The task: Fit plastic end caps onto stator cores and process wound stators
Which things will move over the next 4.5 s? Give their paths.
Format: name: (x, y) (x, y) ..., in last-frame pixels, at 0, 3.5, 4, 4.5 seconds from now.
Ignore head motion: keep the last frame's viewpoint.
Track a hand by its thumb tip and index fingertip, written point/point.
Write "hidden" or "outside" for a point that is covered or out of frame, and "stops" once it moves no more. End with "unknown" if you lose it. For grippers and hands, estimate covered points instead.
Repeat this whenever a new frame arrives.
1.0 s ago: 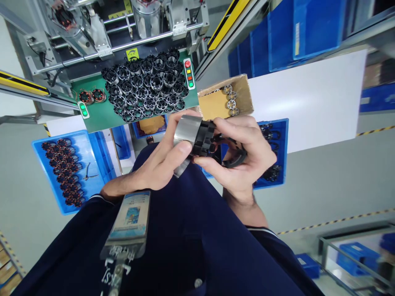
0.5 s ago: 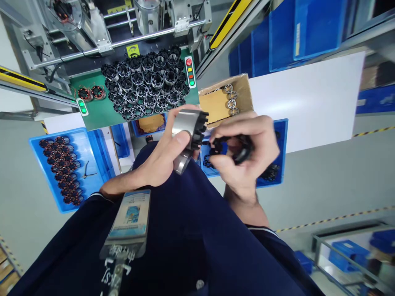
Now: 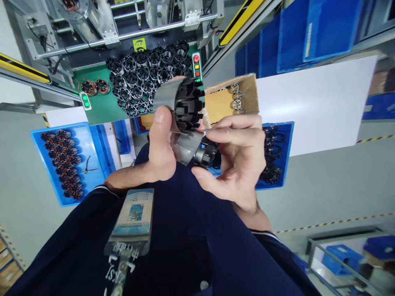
silver stator core: (168, 99) (195, 135) (208, 130) (201, 129)
silver stator core: (186, 146) (189, 153) (198, 162) (193, 162)
black plastic end cap: (188, 104) hidden hidden (186, 126)
black plastic end cap: hidden (223, 147) (243, 156) (231, 143)
left hand: (146, 93)/(183, 86) (196, 120)/(195, 137) (231, 141)/(217, 123) (207, 129)/(213, 135)
right hand: (188, 168)/(202, 136) (214, 141)/(219, 137) (205, 164)/(268, 115) (210, 159)/(257, 113)

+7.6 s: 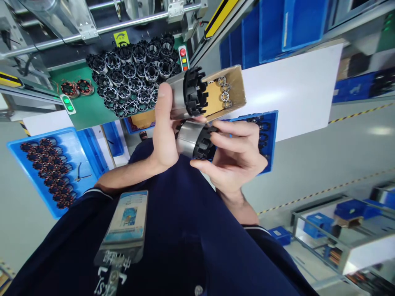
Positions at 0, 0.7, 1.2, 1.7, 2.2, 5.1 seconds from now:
silver stator core: hidden hidden (163, 121) (129, 106) (130, 103) hidden
right hand: (184, 165)/(207, 134) (204, 151)/(191, 103) (172, 136)/(160, 96) (159, 155)/(156, 147) (162, 152)/(159, 145) (230, 135)/(229, 130)

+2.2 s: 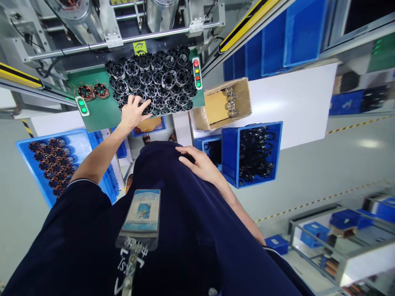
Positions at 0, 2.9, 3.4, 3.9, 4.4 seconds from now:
silver stator core: hidden hidden (217, 104) (219, 101) (269, 124)
black plastic end cap: hidden (237, 144) (242, 151) (250, 154) hidden
right hand: (179, 158)/(174, 150) (237, 142)/(236, 138) (239, 145)/(235, 146) (259, 151)/(247, 147) unknown

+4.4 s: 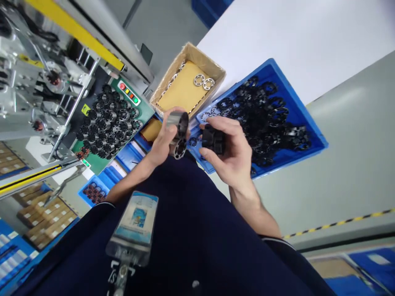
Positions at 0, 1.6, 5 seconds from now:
silver stator core: (177, 123) (50, 222) (60, 194)
silver stator core: (179, 148) (61, 243) (112, 202)
black plastic end cap: hidden (57, 228) (110, 192)
left hand: (167, 116)/(180, 110) (51, 240)/(51, 208) (38, 206)/(73, 176)

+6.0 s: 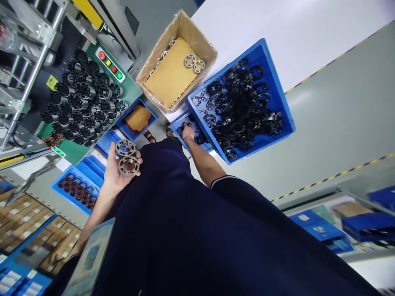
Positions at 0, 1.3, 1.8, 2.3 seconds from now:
silver stator core: (126, 149) (60, 167) (39, 176) (31, 186)
silver stator core: (128, 166) (74, 196) (53, 203) hidden
black plastic end cap: hidden (65, 169) (38, 184) (33, 190)
black plastic end cap: hidden (83, 201) (43, 218) (42, 219)
left hand: (114, 141)/(134, 145) (39, 185)/(73, 144) (14, 199)/(54, 151) unknown
right hand: (176, 128)/(181, 125) (78, 188)/(58, 163) (52, 201)/(11, 185) (59, 202)/(11, 194)

